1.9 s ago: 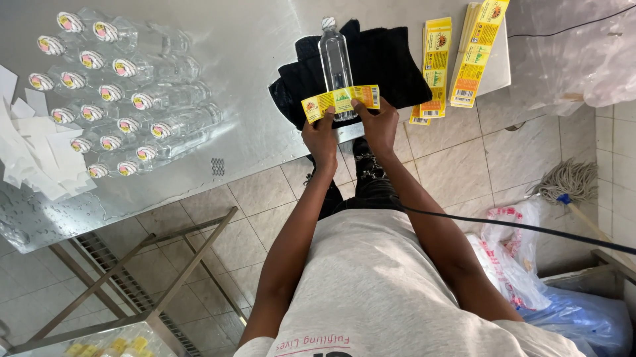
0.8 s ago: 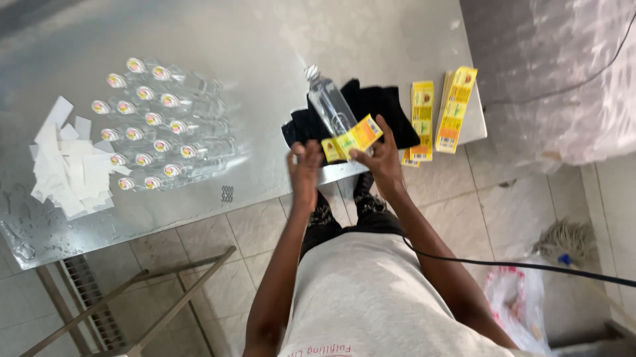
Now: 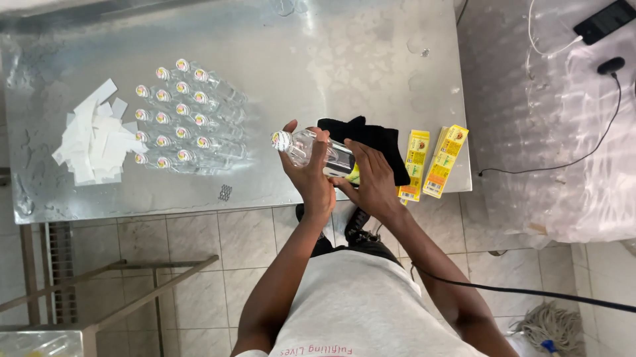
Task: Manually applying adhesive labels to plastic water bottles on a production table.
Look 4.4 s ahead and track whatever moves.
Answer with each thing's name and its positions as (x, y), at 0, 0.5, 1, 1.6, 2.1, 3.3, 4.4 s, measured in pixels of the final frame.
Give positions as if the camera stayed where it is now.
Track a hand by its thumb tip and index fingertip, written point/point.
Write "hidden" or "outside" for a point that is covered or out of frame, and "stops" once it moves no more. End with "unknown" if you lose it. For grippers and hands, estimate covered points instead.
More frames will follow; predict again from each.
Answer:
clear plastic water bottle: (316, 153) (305, 168) (254, 214) (148, 319) (99, 323) hidden hidden
yellow adhesive label: (352, 174) (323, 203) (196, 213) (111, 307) hidden hidden hidden
left hand: (323, 132)/(293, 123) (326, 160)/(289, 124) (229, 235)/(207, 227) (115, 299)/(88, 295) (142, 309)/(124, 303) (134, 307)/(120, 302) (184, 164)/(155, 152)
right hand: (329, 180)/(347, 141) (318, 209)/(328, 154) (229, 236)/(248, 199) (141, 332)/(139, 311) outside/(38, 343) (157, 305)/(146, 284) (363, 234)/(357, 222)

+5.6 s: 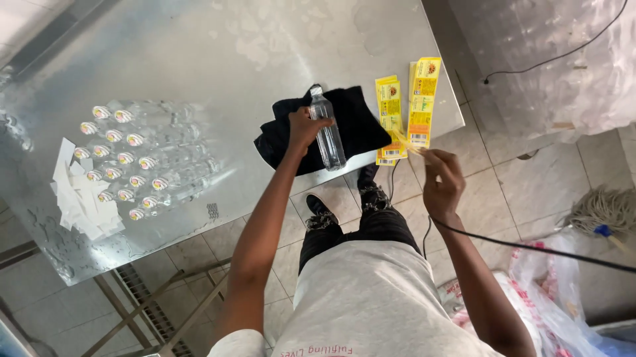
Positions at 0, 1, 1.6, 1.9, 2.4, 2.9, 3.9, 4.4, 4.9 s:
yellow adhesive label: (405, 143) (299, 190) (314, 190) (304, 208) (298, 172) (254, 188) (240, 183) (276, 205) (329, 165)
left hand: (334, 119)/(309, 107) (284, 186)/(285, 176) (274, 192)/(270, 185) (291, 182)/(283, 165) (278, 194)/(288, 173) (231, 205)/(240, 196) (82, 227)/(96, 236) (256, 196)/(260, 194) (314, 167)/(310, 163)
right hand: (428, 156)/(421, 150) (286, 195)/(286, 181) (353, 198)/(355, 195) (315, 189)/(317, 172) (300, 181)/(301, 178) (229, 215)/(229, 209) (260, 189)/(260, 185) (280, 220)/(269, 223) (345, 165)/(348, 158)

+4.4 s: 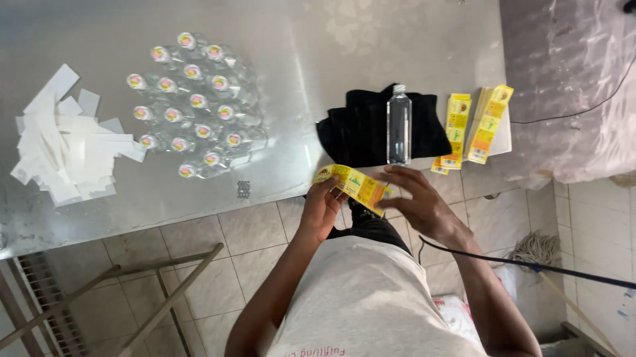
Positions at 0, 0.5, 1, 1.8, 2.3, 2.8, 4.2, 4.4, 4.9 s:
clear plastic water bottle: (399, 126) (399, 126) (399, 126) (399, 126) (403, 118) (378, 148) outside outside hidden
yellow adhesive label: (353, 185) (401, 157) (401, 147) (396, 149) (409, 146) (418, 147) outside outside hidden
left hand: (335, 172)/(334, 173) (389, 156)/(376, 153) (388, 147)/(381, 150) (385, 148)/(378, 152) (391, 151)/(379, 147) (387, 135)/(355, 130) outside outside unknown
right hand: (391, 195)/(379, 197) (424, 159)/(418, 155) (414, 143)/(415, 144) (408, 146)/(411, 147) (413, 156)/(435, 137) (409, 178)/(424, 149) outside outside (251, 203)/(247, 186)

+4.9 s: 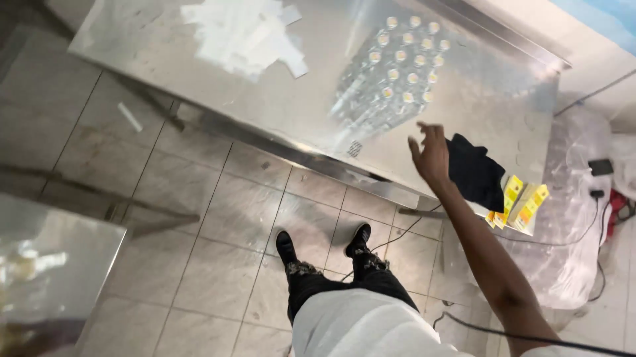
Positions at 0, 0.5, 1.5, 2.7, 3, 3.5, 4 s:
clear plastic water bottle: hidden (395, 123) (468, 163) (476, 164) (512, 153) (465, 154) (497, 166)
yellow adhesive label: hidden hidden hidden (549, 201) (540, 199) (454, 188) (489, 188)
right hand: (410, 137)/(417, 123) (402, 120)/(412, 118) (497, 169)/(493, 168) (559, 212)/(561, 206) (543, 186)/(549, 176) (460, 156)/(479, 153) (494, 162)/(518, 164)

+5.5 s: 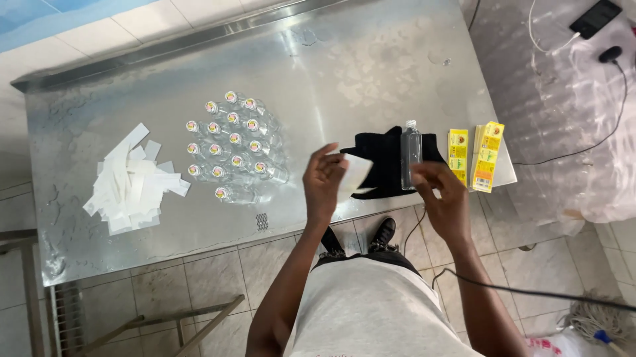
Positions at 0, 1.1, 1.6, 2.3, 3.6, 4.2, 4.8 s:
yellow adhesive label: (354, 177) (280, 214) (255, 218) (349, 159) (412, 174) (406, 177) (405, 175)
left hand: (345, 162)/(333, 143) (275, 211)/(282, 208) (199, 246)/(203, 241) (214, 234)/(222, 228) (402, 176)/(393, 175) stops
right hand: (413, 178)/(412, 168) (280, 212)/(279, 210) (288, 206)/(289, 208) (357, 193)/(355, 198) (423, 172)/(425, 177) (417, 175)/(428, 172) (405, 176)/(432, 177)

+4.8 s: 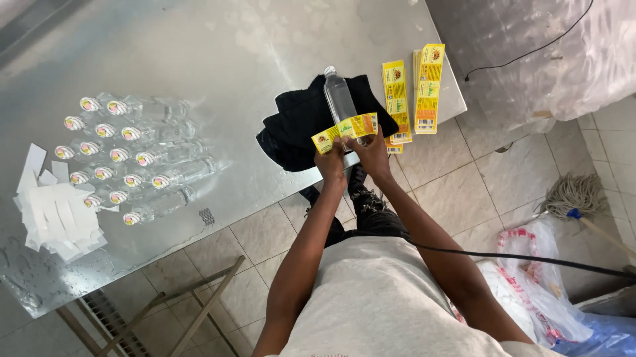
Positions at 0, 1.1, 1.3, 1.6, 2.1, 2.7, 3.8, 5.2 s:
clear plastic water bottle: (341, 104) (343, 158) (356, 167) (381, 179) (351, 216) outside hidden hidden
yellow adhesive label: (345, 131) (382, 177) (393, 183) (396, 202) (279, 221) outside hidden hidden
clear plastic water bottle: (161, 206) (161, 206) (161, 206) (161, 206) (161, 206) (161, 206) (161, 206) (176, 210)
left hand: (340, 136)/(334, 136) (350, 134)/(299, 119) (357, 140)/(306, 117) (410, 176)/(346, 112) (317, 245)/(293, 235) (241, 345)/(211, 337) outside (186, 207)/(152, 219)
right hand: (340, 137)/(376, 125) (360, 187)/(369, 134) (385, 196)/(371, 157) (369, 222)/(370, 146) (325, 226)/(345, 172) outside (224, 294)/(209, 280) (421, 149)/(415, 136)

